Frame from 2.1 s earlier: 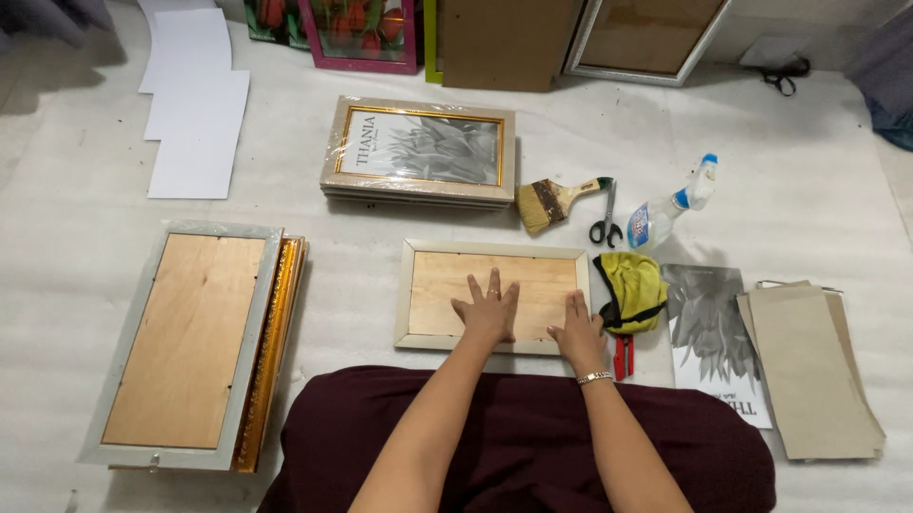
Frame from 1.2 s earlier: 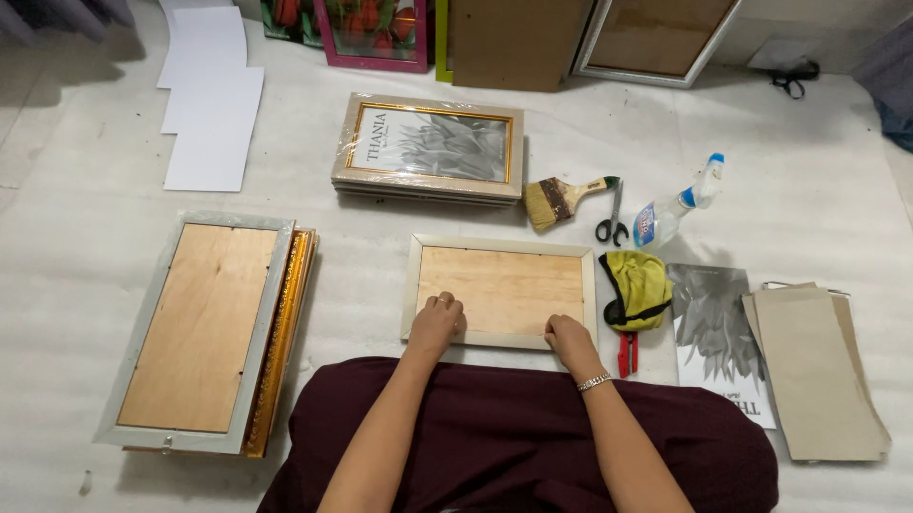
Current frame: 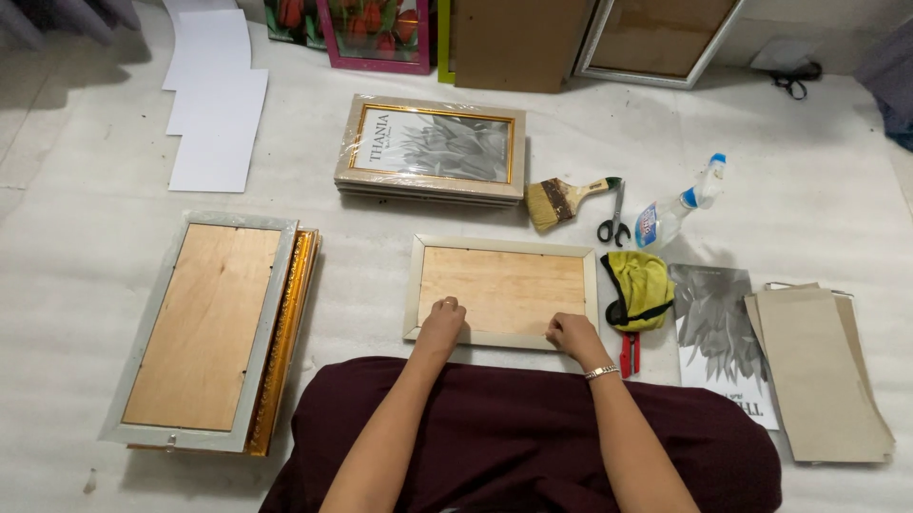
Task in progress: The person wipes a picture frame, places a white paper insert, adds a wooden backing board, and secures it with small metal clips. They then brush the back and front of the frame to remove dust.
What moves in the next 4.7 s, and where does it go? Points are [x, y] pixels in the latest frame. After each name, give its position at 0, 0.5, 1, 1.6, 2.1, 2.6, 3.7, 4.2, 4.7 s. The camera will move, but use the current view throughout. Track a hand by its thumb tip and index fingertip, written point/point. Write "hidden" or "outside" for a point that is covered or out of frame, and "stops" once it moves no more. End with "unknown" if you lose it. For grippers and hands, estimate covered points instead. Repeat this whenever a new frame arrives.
left hand: [456, 316]/[459, 317] [457, 316]/[460, 319] [458, 327]/[457, 313] [440, 304]/[419, 287] [435, 302]/[421, 288] [435, 302]/[421, 289] [467, 259]/[470, 248] stops
right hand: [549, 335]/[554, 336] [547, 327]/[551, 331] [547, 319]/[551, 326] stops

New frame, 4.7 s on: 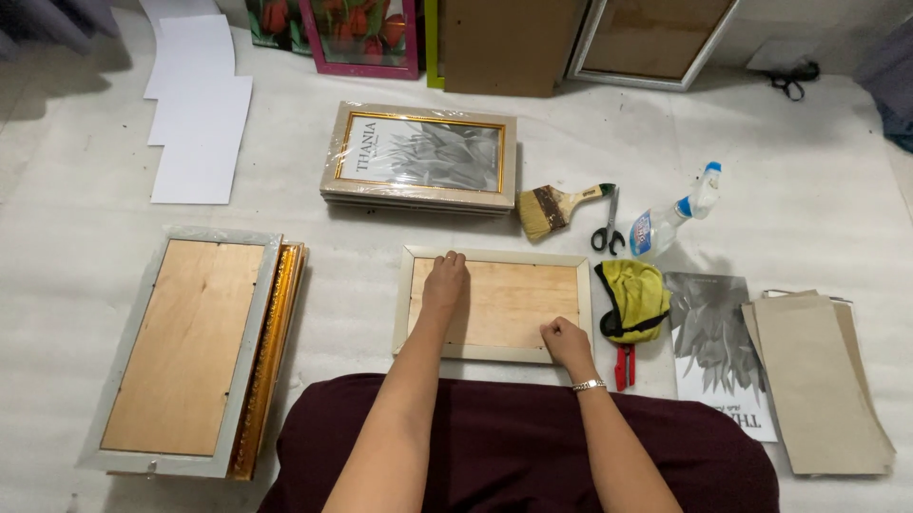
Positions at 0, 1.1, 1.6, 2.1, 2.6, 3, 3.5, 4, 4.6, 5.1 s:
left hand: [455, 273]/[459, 265] [528, 269]/[534, 262] [531, 271]/[535, 268] [518, 322]/[509, 275] [456, 345]/[425, 304] [457, 344]/[425, 303] [456, 345]/[426, 305] [455, 345]/[424, 305] [455, 342]/[426, 304] [413, 330]/[393, 316]
right hand: [543, 331]/[547, 336] [548, 316]/[551, 319] [549, 316]/[552, 320] [575, 314]/[595, 302] [571, 324]/[576, 315] [571, 323]/[576, 318] [572, 324]/[576, 319] [574, 325]/[574, 323] [572, 323]/[575, 312] [573, 299]/[576, 283]

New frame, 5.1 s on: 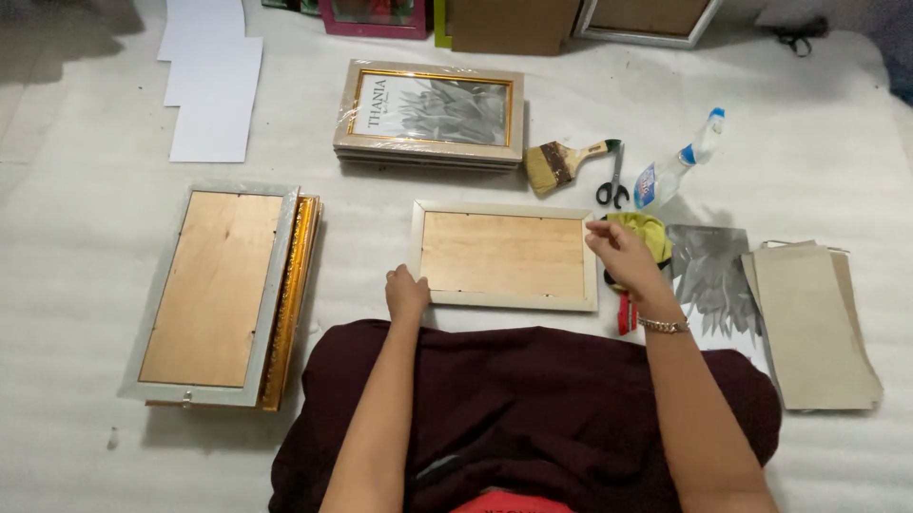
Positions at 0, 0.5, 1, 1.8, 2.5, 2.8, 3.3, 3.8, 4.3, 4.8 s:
beige picture frame with gold trim and wooden backing: [504, 256] [501, 259] [507, 256] [500, 278] stops
wide paintbrush with wooden handle: [565, 161] [565, 161] [565, 161] [562, 175] [588, 195] [645, 196] [654, 189] [600, 263] [612, 218] [612, 216]
left hand: [425, 282]/[405, 270] [423, 275]/[404, 259] [437, 272]/[398, 250] [442, 265]/[396, 243] [430, 241]/[403, 215] [446, 216]/[439, 203] [489, 244]/[482, 242] [413, 278]/[400, 275] [428, 310]/[401, 290] [415, 305]/[407, 289]
right hand: [582, 240]/[585, 226] [570, 283]/[589, 261] [572, 254]/[580, 246] [538, 180]/[566, 160] [584, 178]/[649, 139] [661, 169]/[657, 167] [657, 172]/[664, 161] [582, 262]/[591, 257] [599, 219]/[614, 218] [599, 217]/[609, 206]

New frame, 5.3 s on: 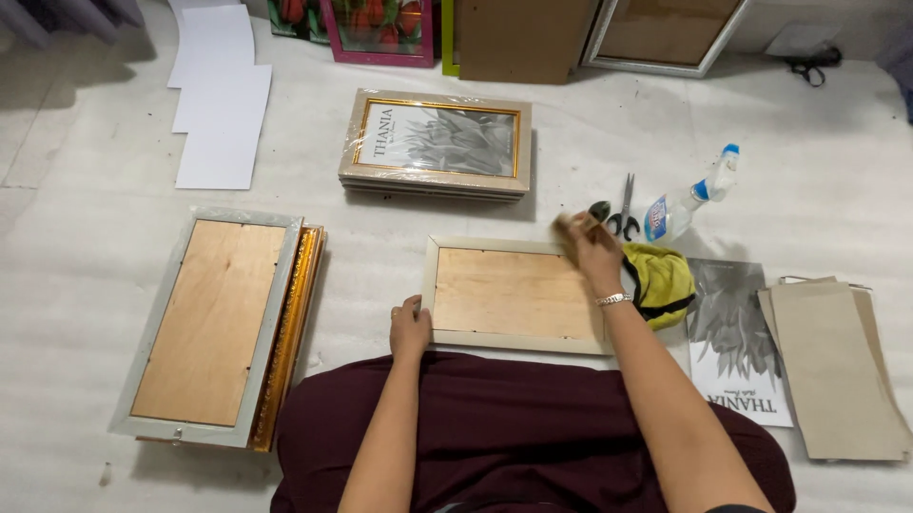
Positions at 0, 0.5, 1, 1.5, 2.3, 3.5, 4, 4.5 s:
wide paintbrush with wooden handle: [579, 228] [520, 255] [478, 287] [453, 294] [515, 315] [569, 253] [441, 238] [620, 243]
left hand: [426, 311]/[421, 300] [425, 303]/[424, 299] [409, 292]/[425, 298] [378, 333]/[374, 340] [432, 309]/[415, 302] [470, 345]/[412, 298] stops
right hand: [566, 228]/[573, 219] [510, 252]/[522, 250] [464, 293]/[472, 282] [444, 296]/[446, 286] [514, 318]/[517, 305] [562, 260]/[571, 253] [433, 247]/[436, 237] [617, 249]/[630, 240]

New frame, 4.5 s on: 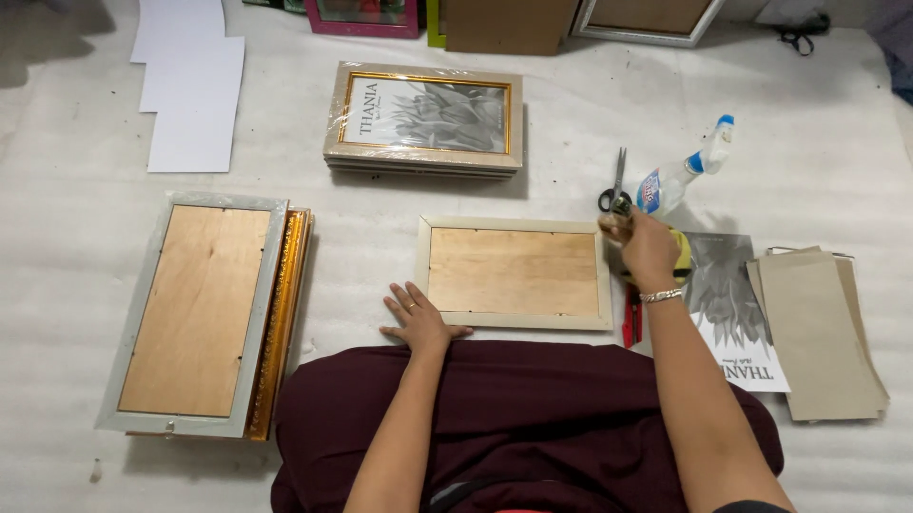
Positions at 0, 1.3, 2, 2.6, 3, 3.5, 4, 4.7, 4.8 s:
wide paintbrush with wooden handle: [616, 222] [630, 230] [626, 259] [508, 287] [646, 255] [591, 157] [577, 167] stops
right hand: [613, 229]/[627, 219] [628, 230]/[633, 237] [621, 260]/[632, 272] [509, 290]/[517, 280] [637, 253]/[650, 241] [575, 174]/[572, 149] [575, 202]/[584, 176] [608, 299]/[611, 280] [615, 297]/[614, 276]

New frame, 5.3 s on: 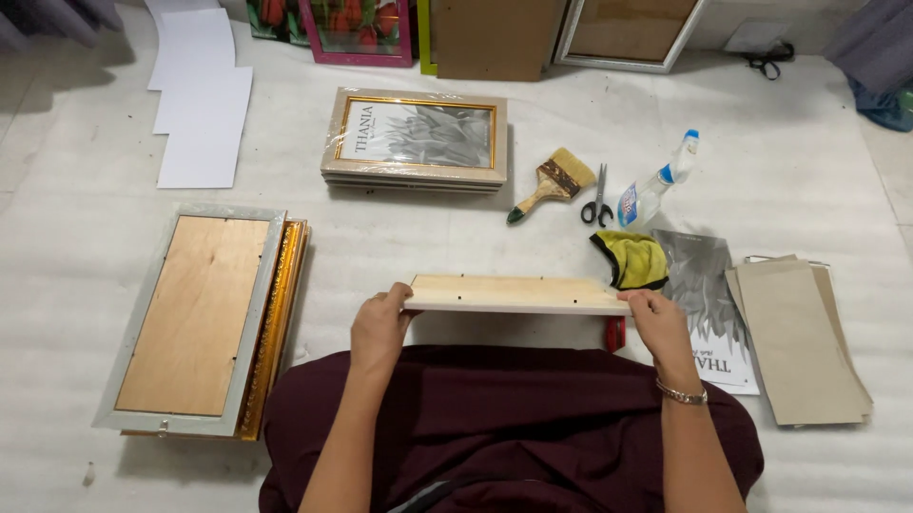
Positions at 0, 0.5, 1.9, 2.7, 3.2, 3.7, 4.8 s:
beige picture frame with gold trim and wooden backing: [514, 295] [508, 276] [501, 281] [500, 281] [502, 275] [503, 275] [494, 287]
left hand: [409, 316]/[407, 296] [403, 278]/[386, 266] [415, 294]/[411, 301] [427, 308]/[401, 289] [421, 316]/[398, 303] [427, 350]/[416, 352] [411, 312]/[398, 292]
right hand: [632, 298]/[618, 295] [601, 302]/[611, 288] [583, 299]/[587, 300] [581, 308]/[598, 293] [579, 315]/[594, 293] [613, 288]/[625, 279] [573, 309]/[588, 288]

